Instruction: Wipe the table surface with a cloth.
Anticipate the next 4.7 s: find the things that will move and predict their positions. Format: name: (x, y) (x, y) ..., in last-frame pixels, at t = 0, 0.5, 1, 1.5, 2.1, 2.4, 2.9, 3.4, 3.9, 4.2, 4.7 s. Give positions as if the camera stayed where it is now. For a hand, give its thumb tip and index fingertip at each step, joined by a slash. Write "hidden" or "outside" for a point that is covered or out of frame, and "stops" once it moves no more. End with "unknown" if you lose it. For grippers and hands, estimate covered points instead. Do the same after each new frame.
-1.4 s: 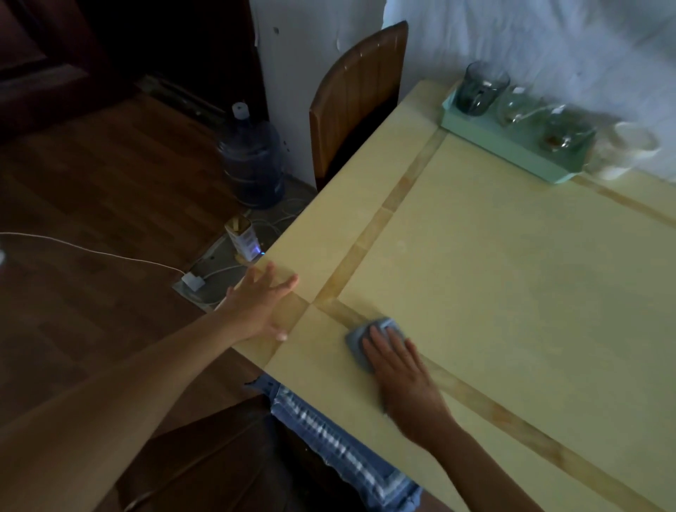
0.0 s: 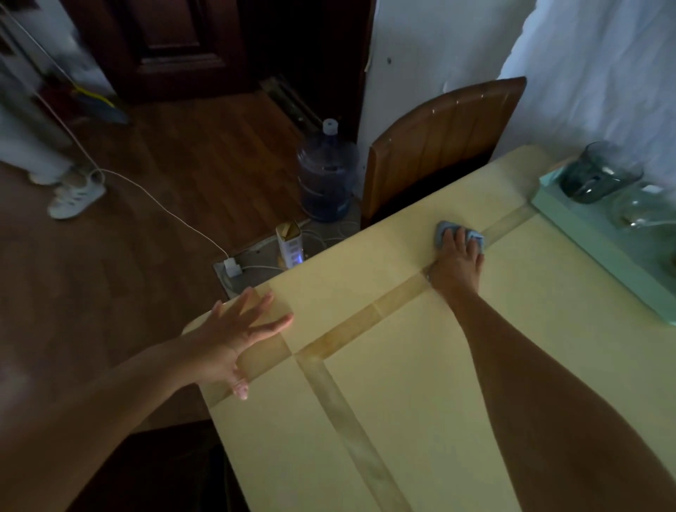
blue cleaning cloth: (459, 236) (327, 268) (244, 303) (306, 488) outside outside outside hidden hidden hidden hidden
left hand: (243, 392)/(292, 309) (241, 391)/(292, 311) (198, 342)/(210, 267) (237, 385)/(278, 328) outside/(369, 474) outside outside unknown
right hand: (435, 268)/(450, 227) (331, 303)/(316, 259) (248, 337)/(222, 294) outside/(294, 476) outside outside outside unknown

